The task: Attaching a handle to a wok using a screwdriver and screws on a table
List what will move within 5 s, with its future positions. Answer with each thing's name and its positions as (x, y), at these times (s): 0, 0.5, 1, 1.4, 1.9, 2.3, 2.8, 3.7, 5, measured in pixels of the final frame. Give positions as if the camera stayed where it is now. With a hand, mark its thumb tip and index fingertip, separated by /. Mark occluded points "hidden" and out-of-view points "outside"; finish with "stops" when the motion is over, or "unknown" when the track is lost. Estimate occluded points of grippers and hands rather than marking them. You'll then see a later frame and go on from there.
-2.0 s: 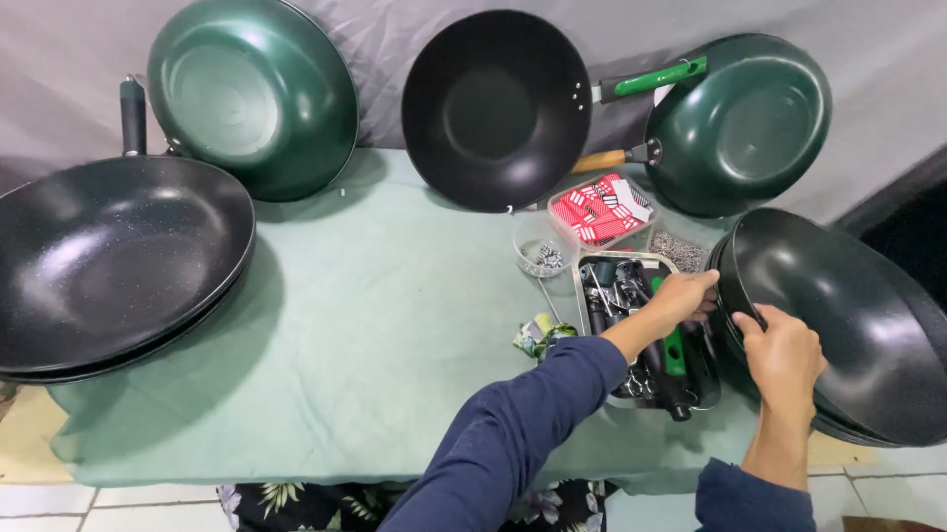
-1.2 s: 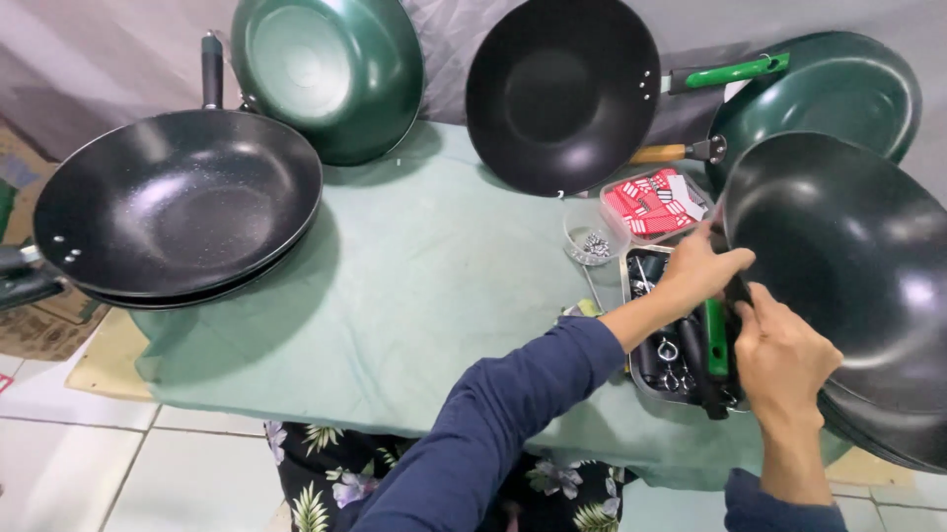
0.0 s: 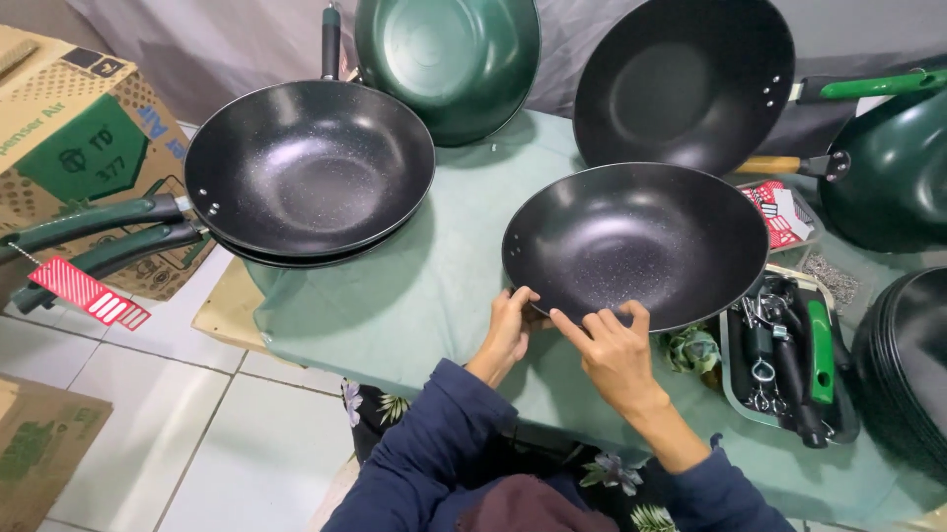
green wok with black interior: (635, 247) (646, 244) (637, 233) (590, 211) (552, 242) (554, 262) (563, 245) (569, 233) (581, 225)
left hand: (537, 295)/(532, 288) (549, 300)/(554, 289) (555, 293)/(541, 304) (497, 254)/(509, 268) (462, 260)/(482, 266) (461, 263)/(489, 273) (471, 243)/(502, 254) (549, 290)/(569, 290) (555, 284)/(559, 307)
right hand: (587, 324)/(554, 314) (599, 307)/(566, 302) (647, 259)/(655, 237) (636, 296)/(666, 269) (625, 301)/(648, 273) (615, 306)/(635, 279) (598, 333)/(641, 305) (621, 313)/(658, 290) (814, 351)/(826, 326)

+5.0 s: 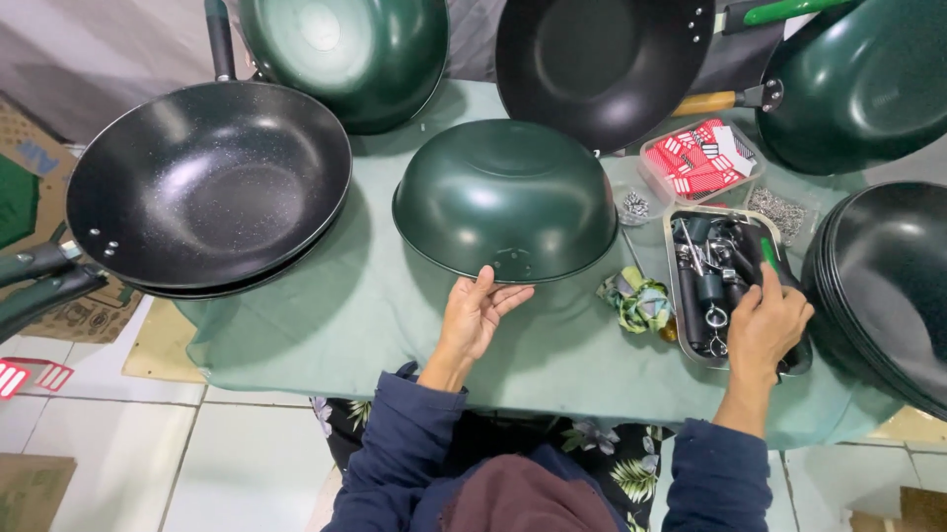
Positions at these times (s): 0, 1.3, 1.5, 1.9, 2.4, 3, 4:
green wok with black interior: (505, 201) (479, 192) stops
black and green wok handle: (768, 273) (530, 306) (507, 339) (493, 350) (490, 349) (501, 347) (500, 347)
left hand: (488, 267)/(496, 290) (472, 260)/(484, 258) (473, 257)/(464, 281) (478, 260)/(465, 285) (490, 259)/(491, 275) (494, 257)/(498, 272) (501, 258)/(490, 274)
right hand: (760, 290)/(768, 263) (550, 342)/(539, 310) (521, 373)/(507, 342) (505, 381)/(490, 353) (500, 384)/(486, 356) (523, 373)/(499, 340) (483, 363)/(487, 333)

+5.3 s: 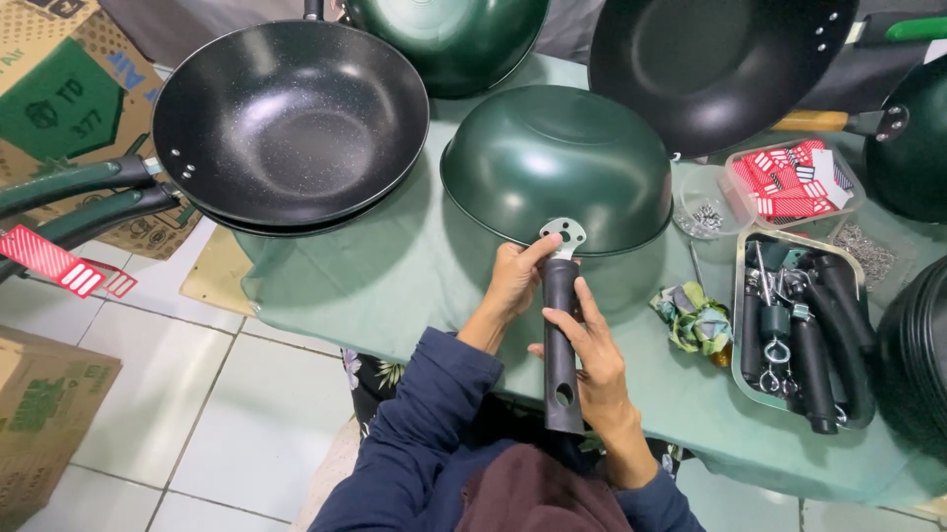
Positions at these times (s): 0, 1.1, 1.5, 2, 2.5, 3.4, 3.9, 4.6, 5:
black and green wok handle: (561, 331) (556, 331) (552, 326) (550, 319) (548, 315) (555, 306) stops
right hand: (533, 341)/(546, 310) (569, 333)/(572, 299) (721, 212)/(709, 196) (702, 200)/(702, 198) (710, 190)/(713, 191) (571, 227)/(574, 236) (573, 218)/(564, 214) (578, 235)/(569, 230) (732, 206)/(728, 201)

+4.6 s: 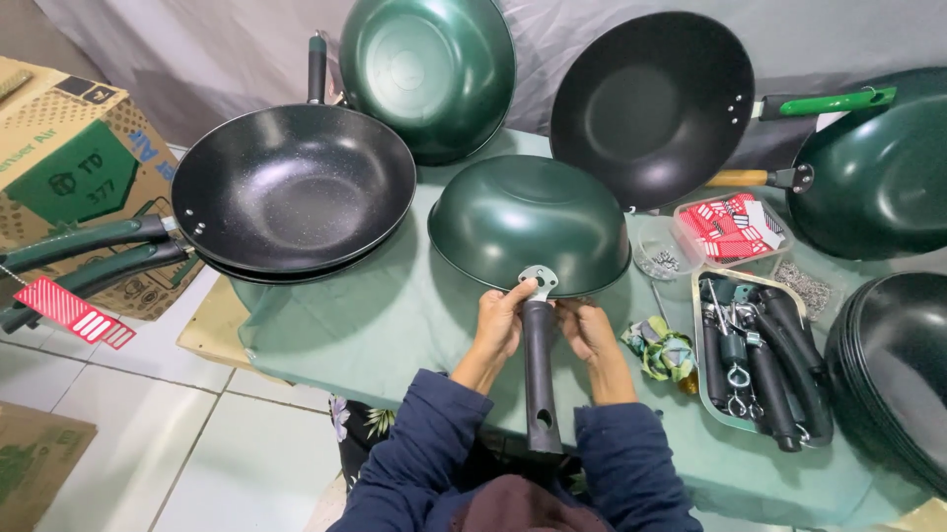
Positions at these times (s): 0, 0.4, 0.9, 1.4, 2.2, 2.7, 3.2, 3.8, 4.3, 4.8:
black and green wok handle: (539, 362) (543, 364) (538, 366) (539, 369) (538, 370) (538, 372) (539, 372) (541, 372) (540, 375) (527, 385)
left hand: (545, 279)/(535, 294) (545, 284)/(539, 296) (540, 286)/(537, 296) (541, 285)/(538, 295) (540, 286)/(536, 294) (538, 288)/(536, 295) (542, 285)/(536, 298) (544, 285)/(538, 298) (545, 288)/(539, 301) (531, 303)/(526, 311)
right hand: (556, 293)/(548, 289) (691, 263)/(687, 258) (652, 260)/(653, 259) (658, 270)/(667, 264) (663, 259)/(651, 255) (658, 269)/(666, 261) (648, 253)/(649, 250) (647, 254)/(651, 252) (656, 244)/(665, 242) (587, 292)/(589, 277)

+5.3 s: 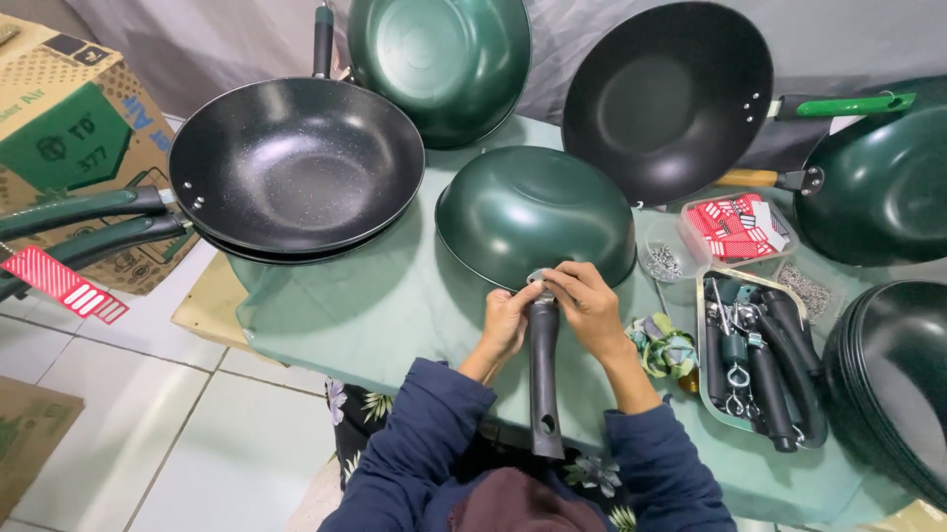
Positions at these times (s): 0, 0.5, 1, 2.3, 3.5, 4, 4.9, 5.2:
black and green wok handle: (543, 366) (544, 370) (541, 373) (540, 372) (538, 372) (538, 371) (525, 376) (526, 379)
right hand: (550, 279)/(544, 271) (556, 281)/(544, 275) (549, 278)/(549, 277) (581, 282)/(554, 281) (566, 278)/(549, 271) (547, 276)/(545, 275) (618, 251)/(616, 244) (679, 248)/(674, 243)

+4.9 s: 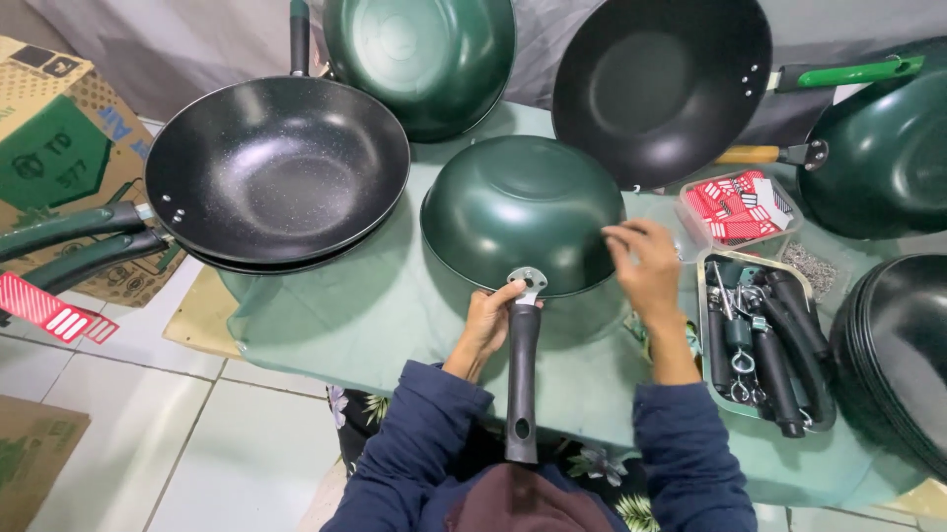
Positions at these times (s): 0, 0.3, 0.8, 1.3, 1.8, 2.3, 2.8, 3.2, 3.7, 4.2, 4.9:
right hand: (611, 237)/(607, 230) (676, 228)/(671, 223) (664, 230)/(661, 226) (664, 221)/(670, 217) (561, 297)/(564, 298) (544, 276)/(554, 260) (540, 285)/(549, 263) (536, 282)/(552, 256) (540, 303)/(542, 277) (638, 323)/(614, 318) (677, 226)/(677, 224)

